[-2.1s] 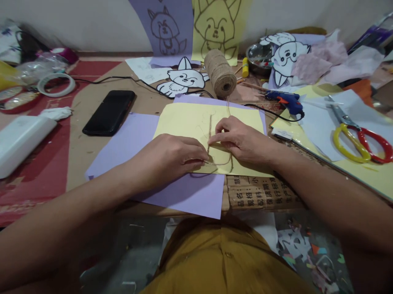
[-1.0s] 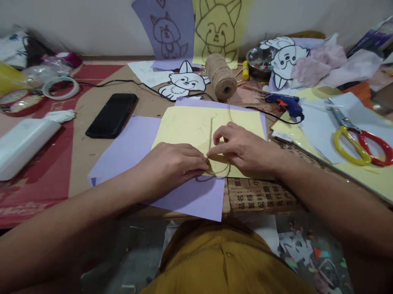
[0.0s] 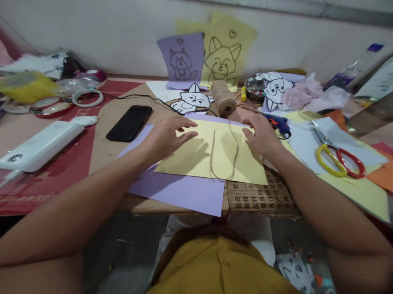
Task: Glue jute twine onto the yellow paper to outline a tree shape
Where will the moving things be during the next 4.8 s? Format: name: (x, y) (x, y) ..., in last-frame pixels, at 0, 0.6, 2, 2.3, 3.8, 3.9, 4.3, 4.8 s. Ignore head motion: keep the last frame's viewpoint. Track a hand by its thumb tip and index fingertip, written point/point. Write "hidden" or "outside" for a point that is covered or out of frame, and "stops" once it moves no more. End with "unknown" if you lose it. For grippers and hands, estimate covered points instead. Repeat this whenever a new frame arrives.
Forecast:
jute twine spool: (223, 98) (223, 98) (206, 74) (195, 50) (159, 56) (159, 55) (161, 55) (170, 50)
loose strand of jute twine: (221, 179) (221, 179) (221, 179) (221, 179) (208, 165) (209, 166) (209, 166) (221, 173)
left hand: (198, 134)/(197, 129) (197, 125)/(194, 120) (193, 35)/(198, 48) (176, 1)/(205, 23) (131, 34)/(154, 39) (132, 32)/(153, 38) (134, 31)/(154, 36) (149, 10)/(169, 29)
right hand: (243, 130)/(239, 123) (241, 134)/(242, 129) (218, 99)/(226, 77) (232, 86)/(236, 64) (222, 152)/(210, 161) (220, 153)/(210, 163) (219, 153)/(209, 162) (231, 121)/(226, 106)

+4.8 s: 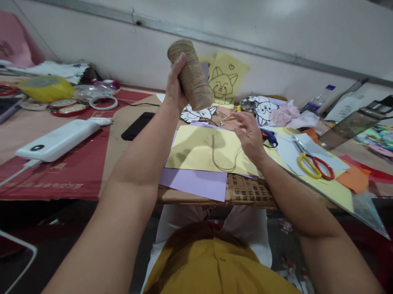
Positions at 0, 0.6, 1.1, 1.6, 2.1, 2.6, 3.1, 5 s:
jute twine spool: (191, 75) (205, 69) (168, 61) (195, 60) (194, 62) (180, 68) (165, 67) hidden
loose strand of jute twine: (225, 170) (225, 170) (227, 169) (227, 169) (232, 162) (231, 166) stops
left hand: (181, 51)/(192, 63) (184, 37)/(208, 52) (141, 38)/(160, 43) (184, 29)/(198, 44) (189, 31)/(193, 47) (167, 37)/(178, 58) (144, 28)/(171, 52) unknown
right hand: (233, 128)/(229, 117) (232, 90)/(213, 98) (253, 93)/(247, 107) (244, 97)/(241, 88) (229, 101)/(226, 117) (281, 98)/(271, 108) (269, 102)/(268, 103) (246, 110)/(241, 116)

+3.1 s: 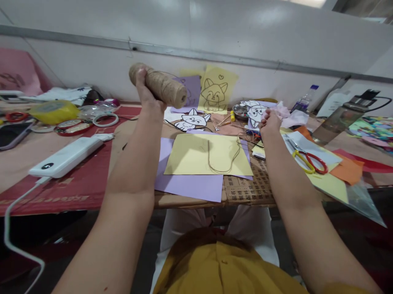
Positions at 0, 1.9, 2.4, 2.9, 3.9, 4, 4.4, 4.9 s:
jute twine spool: (158, 85) hidden hidden (222, 102) (221, 104) (220, 104) (228, 105) (227, 104)
right hand: (258, 105)/(258, 107) (237, 115)/(234, 120) (227, 123)/(224, 128) (225, 132)/(223, 132) (216, 109)/(229, 99) (216, 109)/(228, 101) (223, 110)/(235, 104) (228, 110)/(241, 102)

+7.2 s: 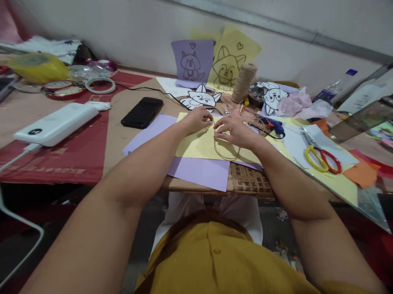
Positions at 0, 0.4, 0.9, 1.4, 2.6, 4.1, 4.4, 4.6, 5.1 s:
loose strand of jute twine: (219, 152) (220, 155) (219, 153) (217, 149) (221, 148) (221, 145) (221, 146) (223, 145) (235, 144)
left hand: (211, 123)/(212, 122) (211, 123)/(212, 122) (212, 120)/(215, 120) (217, 131)/(219, 131) (214, 147)/(215, 147) (218, 144)/(215, 145) (220, 148)/(215, 146) stops
right hand: (215, 137)/(214, 140) (215, 143)/(215, 147) (223, 162)/(226, 155) (227, 148)/(227, 148) (227, 150)/(226, 148) (222, 143)/(225, 143) (220, 143)/(223, 143) (220, 140)/(223, 140) (284, 120)/(286, 122)

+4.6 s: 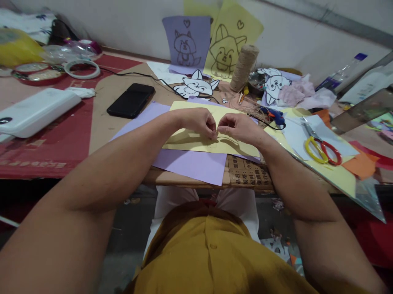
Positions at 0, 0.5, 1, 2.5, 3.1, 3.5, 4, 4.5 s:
loose strand of jute twine: (219, 136) (232, 136) (232, 135) (231, 132) (227, 132) (223, 137) stops
blue hot glue gun: (274, 116) (274, 116) (289, 103) (302, 69) (248, 104) (238, 123) (233, 125) (233, 126)
right hand: (216, 131)/(220, 131) (285, 110)/(286, 113) (284, 108)/(287, 105) (284, 77)/(288, 80) (251, 123)/(249, 119) (244, 137)/(237, 130) (241, 139)/(236, 130) (240, 138)/(235, 131)

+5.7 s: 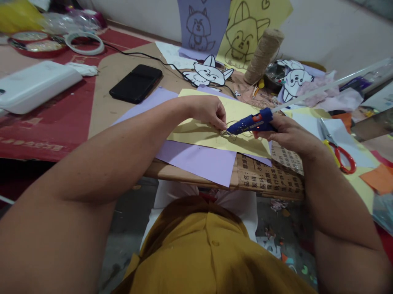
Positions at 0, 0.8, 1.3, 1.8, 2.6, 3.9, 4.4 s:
loose strand of jute twine: (230, 135) (231, 135) (230, 136) (230, 135) (231, 136) (242, 137) (240, 139)
left hand: (225, 131)/(220, 130) (226, 130)/(221, 130) (225, 130)/(220, 130) (226, 130)/(220, 130) (226, 130)/(220, 131) (225, 129)/(218, 129) (228, 113)/(225, 114)

